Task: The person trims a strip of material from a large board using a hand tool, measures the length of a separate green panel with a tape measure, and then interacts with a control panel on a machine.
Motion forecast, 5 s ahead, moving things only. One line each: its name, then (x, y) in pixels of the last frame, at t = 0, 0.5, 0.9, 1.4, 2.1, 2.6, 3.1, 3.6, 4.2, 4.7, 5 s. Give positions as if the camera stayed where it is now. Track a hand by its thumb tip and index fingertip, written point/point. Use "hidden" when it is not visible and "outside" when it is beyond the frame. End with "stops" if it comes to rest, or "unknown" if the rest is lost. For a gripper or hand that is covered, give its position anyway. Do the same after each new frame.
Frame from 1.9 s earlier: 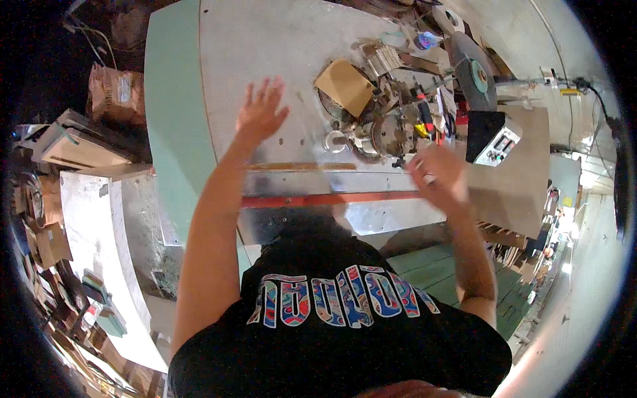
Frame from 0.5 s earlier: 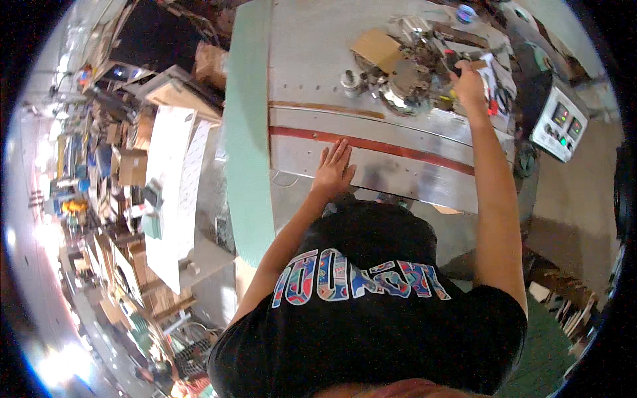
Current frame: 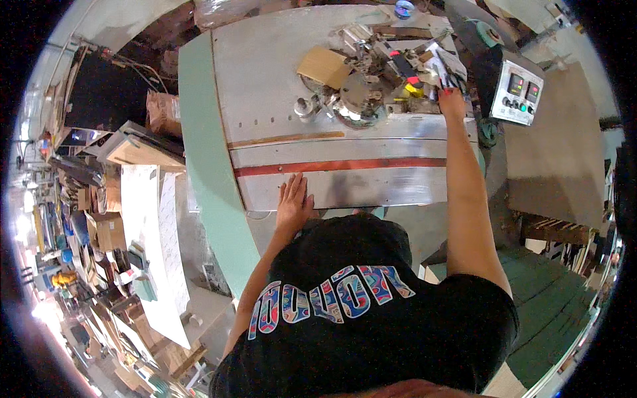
red and black utility knife: (402, 65) (403, 65) (435, 70) (282, 143) (284, 149) (297, 152) (278, 162) (348, 173) (322, 159) (320, 147) (283, 138)
left hand: (310, 199)/(304, 179) (304, 198)/(301, 180) (290, 186)/(286, 169) (260, 177)/(238, 160) (301, 173)/(294, 147) (314, 180)/(300, 149) (291, 180)/(273, 154) (309, 154)/(302, 131) (287, 150)/(279, 129) (332, 184)/(331, 155) (306, 173)/(291, 145)
right hand: (440, 89)/(449, 91) (410, 72)/(420, 62) (439, 79)/(448, 76) (302, 154)/(306, 129) (297, 162)/(303, 146) (307, 163)/(307, 147) (286, 172)/(291, 153) (356, 179)/(363, 170) (336, 172)/(339, 155) (334, 156)/(338, 143) (293, 149)/(296, 137)

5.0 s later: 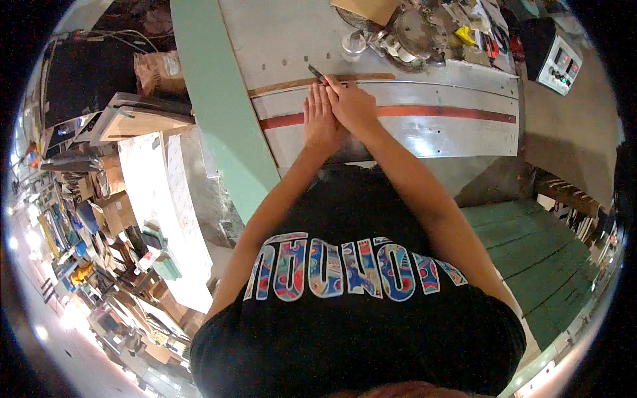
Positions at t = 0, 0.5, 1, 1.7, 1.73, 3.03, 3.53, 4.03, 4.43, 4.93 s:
red and black utility knife: (324, 81) (335, 82) (371, 77) (374, 68) (374, 67) (446, 109) (446, 91) (435, 118) (403, 117) (411, 120)
left hand: (346, 119)/(327, 88) (358, 117)/(339, 84) (387, 111)/(373, 76) (374, 106)/(372, 69) (375, 106)/(372, 69) (331, 56)/(337, 61) (327, 57)/(335, 67) (335, 67)/(345, 74) (335, 53)/(345, 51) (341, 81)/(339, 58)
right hand: (331, 92)/(332, 78) (348, 93)/(345, 80) (380, 85)/(378, 77) (375, 76)/(378, 69) (376, 75)/(379, 68) (445, 111)/(438, 111) (449, 78)/(439, 84) (438, 117)/(428, 122) (408, 119)/(399, 122) (412, 125)/(409, 125)

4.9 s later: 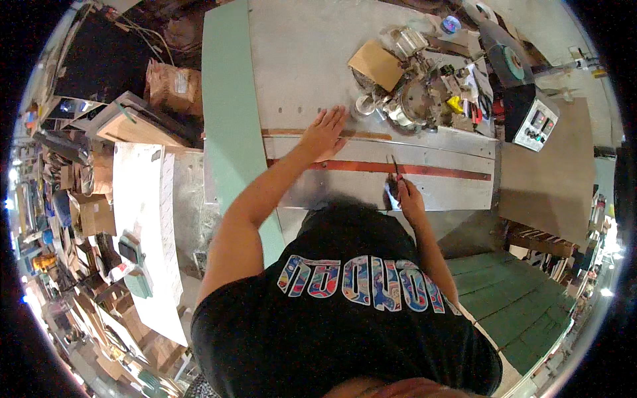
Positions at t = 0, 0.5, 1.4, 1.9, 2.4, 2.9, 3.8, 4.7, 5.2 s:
red and black utility knife: (399, 177) (382, 179) (313, 122) (318, 123) (325, 86) (343, 113) (341, 131) (346, 161) (374, 153)
left hand: (345, 135)/(346, 114) (333, 44)/(323, 25) (321, 150)/(311, 121) (327, 158)/(318, 126) (320, 121)/(324, 89) (326, 136)/(341, 113) (323, 150)/(338, 130) (291, 93)/(295, 101) (297, 100)/(281, 85)
right hand: (400, 181)/(396, 182) (387, 186)/(390, 174) (320, 137)/(320, 123) (324, 136)/(324, 125) (323, 98)/(330, 91) (336, 119)/(347, 111) (332, 141)/(346, 132) (348, 179)/(353, 156) (374, 163)/(379, 147)

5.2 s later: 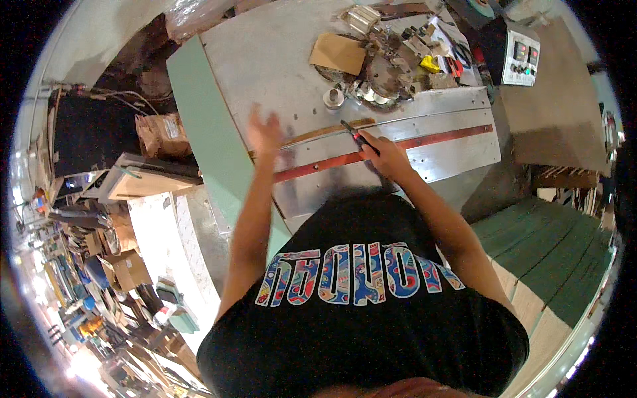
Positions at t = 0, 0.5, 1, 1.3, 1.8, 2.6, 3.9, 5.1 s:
red and black utility knife: (361, 140) (379, 136) (367, 148) (367, 148) (367, 147) (368, 147) (455, 139) (446, 76)
left hand: (272, 115)/(253, 105) (320, 109)/(327, 113) (319, 112)/(325, 118) (319, 111)/(325, 112) (320, 113)/(323, 109) (323, 117)/(330, 115) (326, 101)/(333, 107) (245, 242)/(251, 249)
right hand: (364, 151)/(365, 133) (376, 145)/(380, 130) (367, 142)/(364, 150) (368, 143)/(366, 150) (368, 143)/(365, 149) (370, 143)/(366, 148) (447, 141)/(439, 141) (422, 64)/(426, 60)

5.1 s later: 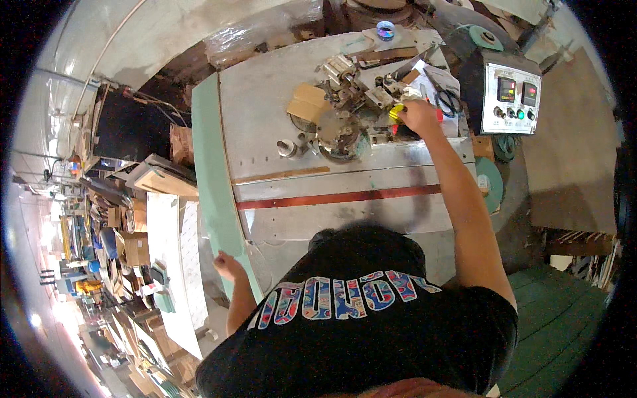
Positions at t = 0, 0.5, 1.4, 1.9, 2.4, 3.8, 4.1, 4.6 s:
long green panel with a rounded end: (216, 194) (221, 203) (228, 206) (228, 202) (248, 201) (273, 200) stops
yellow tape measure: (397, 112) (397, 112) (407, 105) (461, 92) (386, 181) (276, 309) (255, 310) (270, 330)
left hand: (220, 249)/(225, 257) (237, 292)/(236, 306) (239, 306)/(244, 313) (231, 274)/(237, 283) (251, 249)/(260, 260) (278, 296)/(278, 295) (222, 285)/(227, 287) (173, 278)/(176, 281)
right hand: (400, 114)/(407, 109) (398, 116)/(406, 102) (410, 108)/(413, 102) (467, 93)/(455, 84) (422, 165)/(396, 148) (285, 306)/(281, 293) (282, 296)/(280, 285) (331, 300)/(329, 290)

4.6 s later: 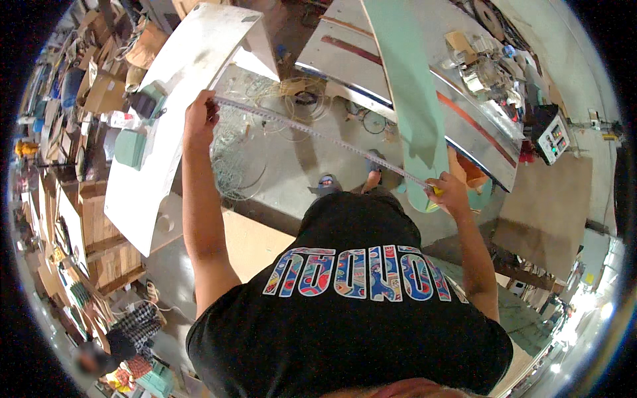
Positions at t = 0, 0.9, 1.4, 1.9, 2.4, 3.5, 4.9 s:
long green panel with a rounded end: (410, 80) (410, 80) (384, 76) (372, 75) (370, 81) (388, 98) (408, 100)
yellow tape measure: (436, 189) (426, 207) (422, 214) (397, 218) (370, 239) (443, 198) (476, 196)
left hand: (213, 91)/(212, 98) (362, 28)/(360, 19) (365, 10)/outside outside outside (253, 9)/(251, 16) (279, 45)/(270, 46)
right hand: (428, 194)/(430, 182) (468, 144)/(470, 139) (447, 213)/(440, 221) (412, 228)/(408, 235) (391, 237)/(388, 255) (457, 191)/(451, 191) (488, 184)/(482, 185)

